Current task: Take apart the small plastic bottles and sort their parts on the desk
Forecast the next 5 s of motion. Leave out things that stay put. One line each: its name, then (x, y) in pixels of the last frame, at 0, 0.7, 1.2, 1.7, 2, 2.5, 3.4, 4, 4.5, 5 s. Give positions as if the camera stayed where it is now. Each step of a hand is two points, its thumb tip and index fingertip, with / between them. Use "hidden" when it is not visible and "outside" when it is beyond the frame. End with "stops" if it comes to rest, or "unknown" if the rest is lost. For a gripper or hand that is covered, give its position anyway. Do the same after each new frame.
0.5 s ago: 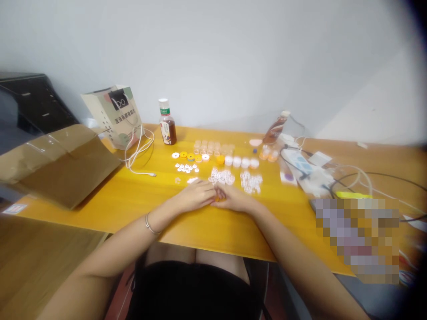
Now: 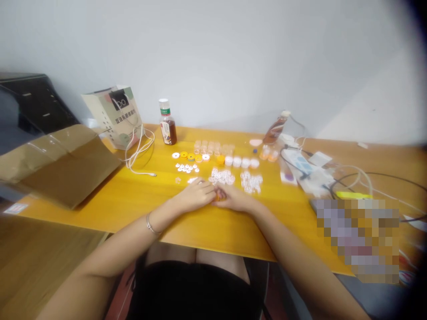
orange round plastic cap: (217, 197) (217, 197) (214, 198) (214, 197) (215, 197) (217, 188) (176, 156) stops
left hand: (215, 196)/(211, 197) (215, 196)/(212, 198) (204, 184)/(204, 184) (179, 181)/(179, 182) (181, 178)/(178, 181) (214, 195)/(218, 196) (172, 156)/(175, 158) (211, 188)/(212, 188) (216, 199)/(214, 201) (209, 194)/(208, 197)
right hand: (214, 203)/(216, 196) (215, 203)/(216, 197) (215, 203)/(215, 196) (215, 203)/(215, 196) (215, 202)/(215, 196) (213, 194)/(213, 190) (240, 165)/(239, 167) (284, 158)/(280, 158) unknown

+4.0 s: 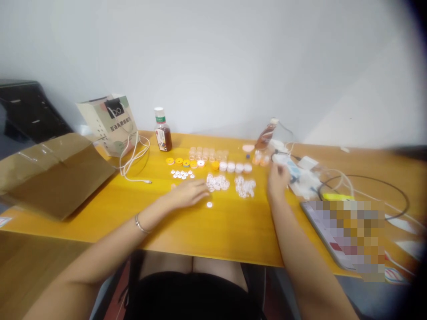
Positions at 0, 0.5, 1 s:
left hand: (207, 194)/(207, 194) (211, 204)/(210, 206) (205, 200)/(203, 203)

